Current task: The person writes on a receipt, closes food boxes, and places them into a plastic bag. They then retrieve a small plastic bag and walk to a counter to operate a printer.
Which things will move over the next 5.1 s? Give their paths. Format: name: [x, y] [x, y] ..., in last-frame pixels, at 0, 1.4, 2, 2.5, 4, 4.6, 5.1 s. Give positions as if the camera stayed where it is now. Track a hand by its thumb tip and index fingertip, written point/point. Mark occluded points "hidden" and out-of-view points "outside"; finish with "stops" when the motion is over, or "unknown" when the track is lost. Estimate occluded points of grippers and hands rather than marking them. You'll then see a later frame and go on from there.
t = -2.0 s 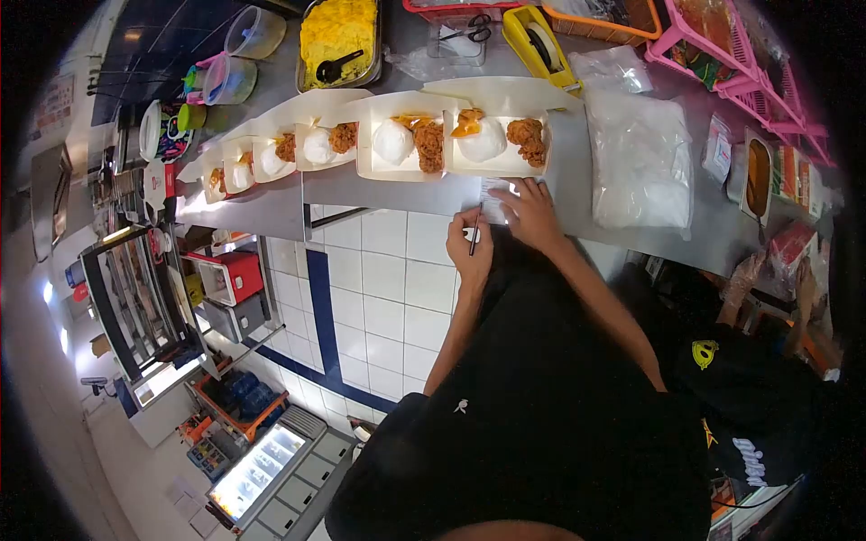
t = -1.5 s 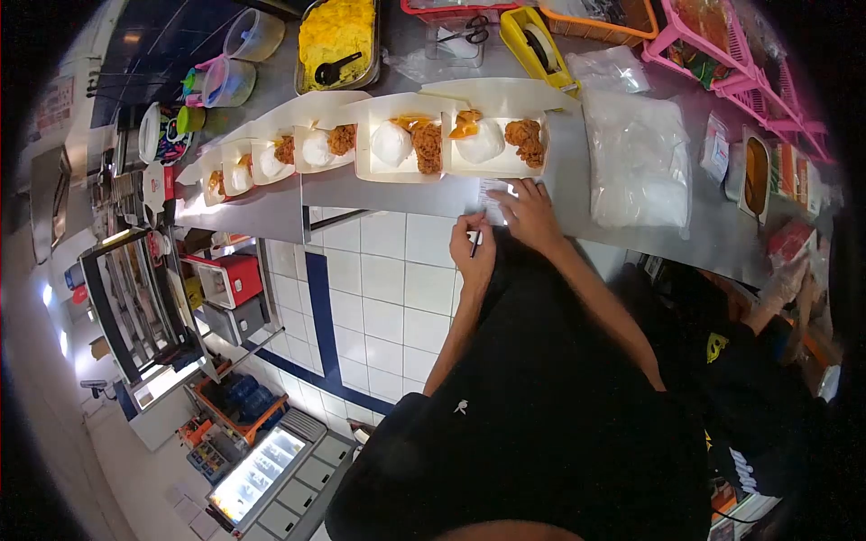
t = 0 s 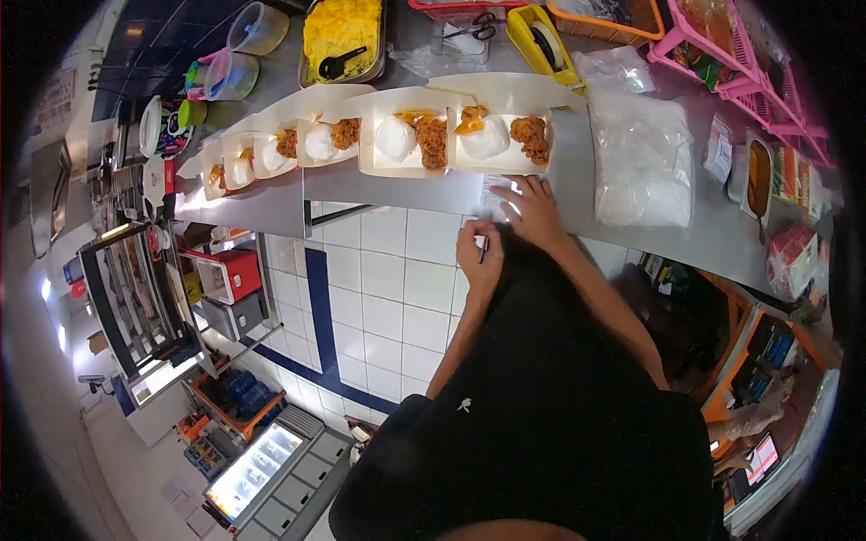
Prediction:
black pen: [484, 248] [478, 249] [476, 249] [313, 141] [417, 37] stops
paper receipt: [497, 196] [492, 197] [492, 198] [483, 202] [547, 201] [563, 193] [520, 200]
left hand: [487, 226]/[485, 222] [482, 228]/[481, 224] [479, 231]/[478, 227] [307, 154]/[315, 161] [399, 158]/[416, 154] [443, 134]/[447, 136] [462, 143]/[469, 137]
right hand: [505, 206]/[497, 189] [498, 208]/[493, 187] [497, 207]/[492, 185] [511, 212]/[508, 189] [549, 221]/[564, 200] [559, 210]/[572, 186] [531, 204]/[541, 184]

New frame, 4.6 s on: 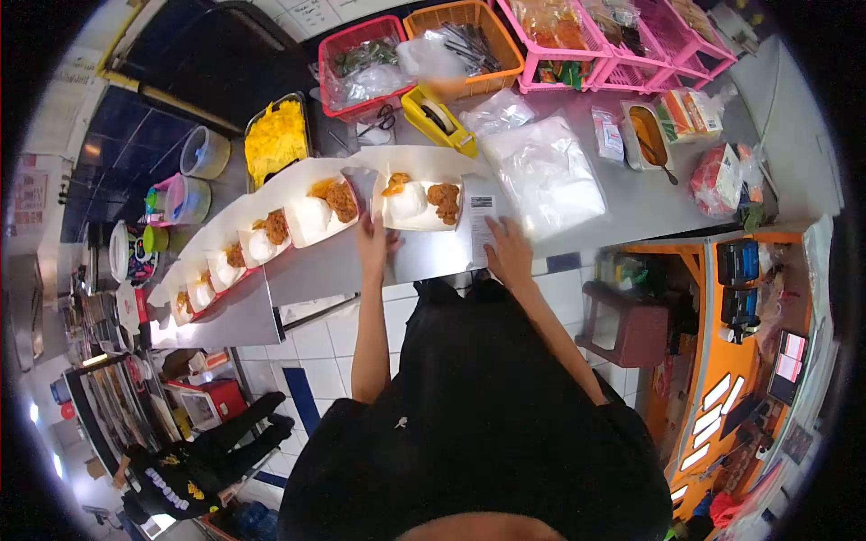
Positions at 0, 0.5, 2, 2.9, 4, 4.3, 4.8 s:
paper receipt: [482, 227] [449, 247] [449, 247] [449, 247] [438, 245] [432, 206] [430, 209]
left hand: [374, 215]/[379, 217] [393, 220]/[397, 214] [415, 190]/[398, 205] [416, 237]/[418, 204] [434, 243]/[430, 255] [425, 219]/[422, 223] [427, 229]/[424, 234]
right hand: [488, 246]/[492, 222] [463, 250]/[466, 231] [447, 190]/[469, 185] [450, 237]/[433, 199] [448, 226]/[432, 176] [447, 225]/[443, 162] [446, 232]/[434, 190]

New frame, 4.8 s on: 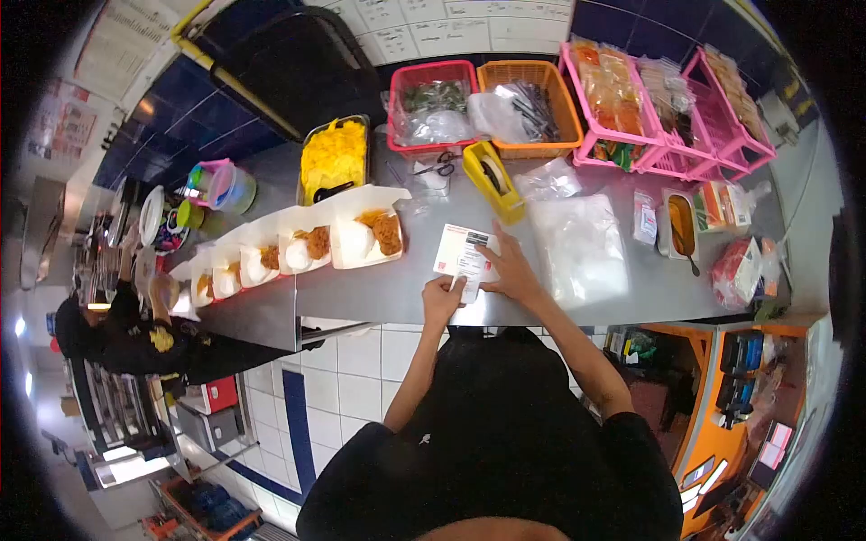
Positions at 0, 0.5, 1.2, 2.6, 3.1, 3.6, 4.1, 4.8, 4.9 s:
paper receipt: [472, 264] [494, 298] hidden [501, 287] [493, 287] [484, 288] stops
white cardboard meal box: [465, 254] [469, 294] [466, 294] [484, 288] [483, 280] [479, 282] stops
left hand: [464, 281]/[461, 284] [510, 193]/[512, 203] [510, 240]/[505, 239] [508, 190]/[507, 195] [511, 217]/[507, 222] [447, 287]/[447, 285] [475, 306]/[472, 304] stops
right hand: [482, 287]/[479, 246] [481, 329]/[479, 291] [481, 327]/[481, 291] [489, 316]/[495, 277] [495, 309]/[497, 280] [478, 309]/[496, 275] stops

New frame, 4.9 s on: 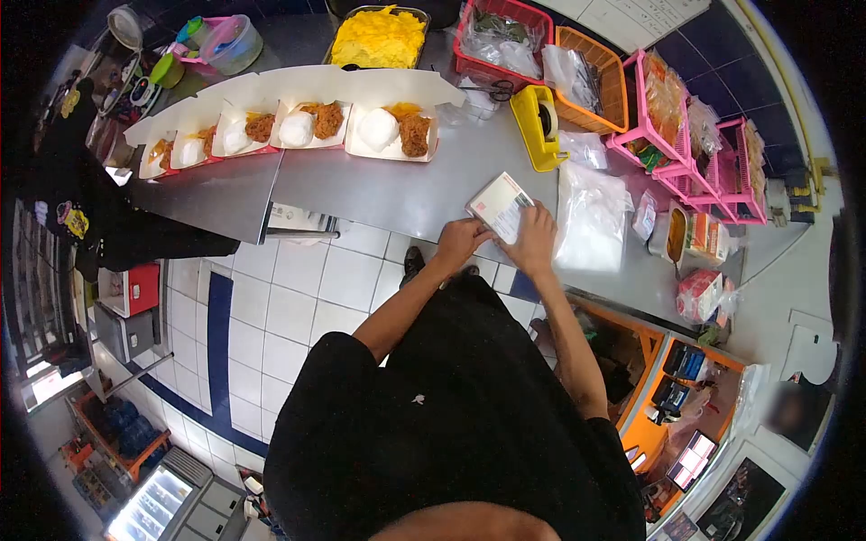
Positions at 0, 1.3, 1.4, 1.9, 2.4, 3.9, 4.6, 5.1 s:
paper receipt: [511, 216] hidden hidden [515, 205] [517, 204] [516, 196] hidden hidden
white cardboard meal box: [505, 208] [501, 209] [502, 211] [514, 202] [515, 200] [517, 192] [530, 219] [514, 195]
left hand: [495, 235]/[481, 233] [555, 155]/[550, 164] [552, 162]/[543, 166] [508, 199]/[507, 196] [502, 221]/[506, 209] [498, 202]/[503, 193] [549, 154]/[548, 148] [549, 150]/[547, 156]
right hand: [500, 237]/[525, 208] [504, 235]/[527, 203] [505, 233]/[529, 204] [519, 231]/[536, 196] [519, 230]/[533, 193] [513, 228]/[536, 188] [521, 239]/[533, 211] [514, 245]/[534, 206]

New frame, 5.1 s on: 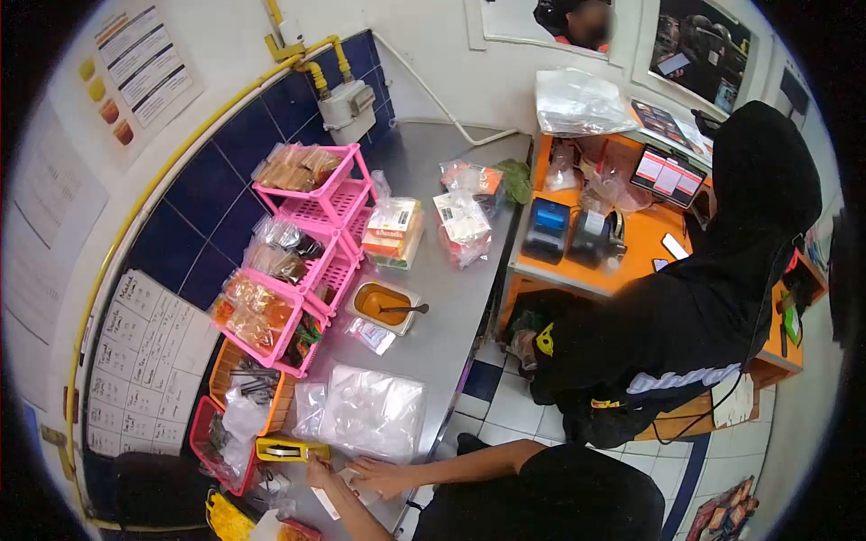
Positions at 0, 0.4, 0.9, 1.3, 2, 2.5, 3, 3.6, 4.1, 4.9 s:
white cardboard meal box: [288, 530] [288, 530] [288, 530] [288, 530] [288, 530] [288, 530] outside outside stops
left hand: [307, 450]/[312, 453] [307, 451]/[313, 453] [328, 457]/[332, 461] [365, 500]/[365, 496] [376, 504]/[371, 501] [356, 512]/[345, 507] outside outside outside outside
right hand: [384, 499]/[350, 483] [383, 498]/[350, 482] [375, 499]/[351, 487] [376, 498]/[342, 477] [375, 501]/[339, 479] [360, 497]/[318, 481] outside outside [329, 530]/[333, 522] [325, 529]/[327, 524]

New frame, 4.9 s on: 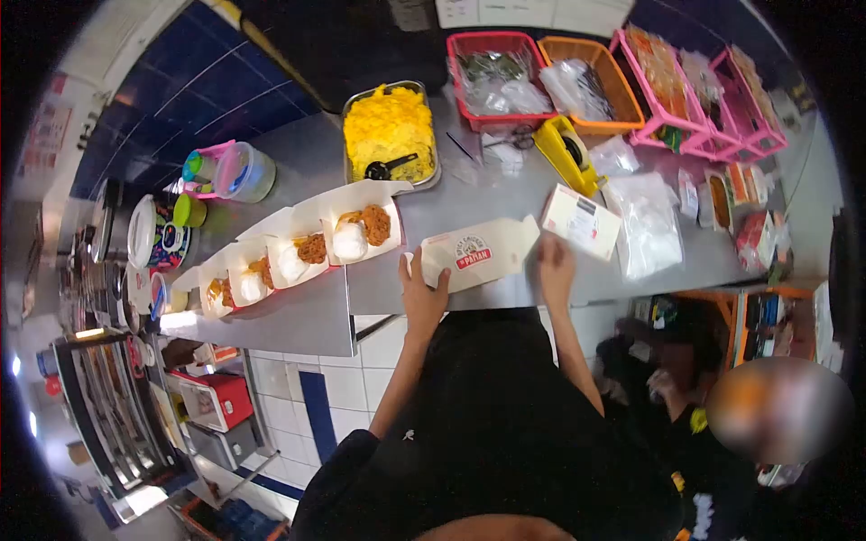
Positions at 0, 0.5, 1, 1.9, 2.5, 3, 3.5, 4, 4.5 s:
white cardboard meal box: [472, 256] [478, 252] [477, 255] [473, 257] [474, 257] [473, 270] [486, 282] [489, 282] [472, 258]
left hand: [447, 271]/[419, 247] [444, 246]/[419, 241] [452, 250]/[434, 247] [458, 289]/[463, 252] [473, 291]/[473, 264] [606, 184]/[553, 164] [572, 181]/[554, 159] [550, 171]/[545, 175] [522, 206]/[512, 205]
right hand: [539, 243]/[538, 241] [491, 237]/[519, 217] [502, 244]/[523, 233] [484, 287]/[474, 250] [494, 290]/[483, 259] [485, 302]/[480, 275] [500, 311]/[494, 271] [495, 305]/[495, 265] [482, 288]/[483, 261]

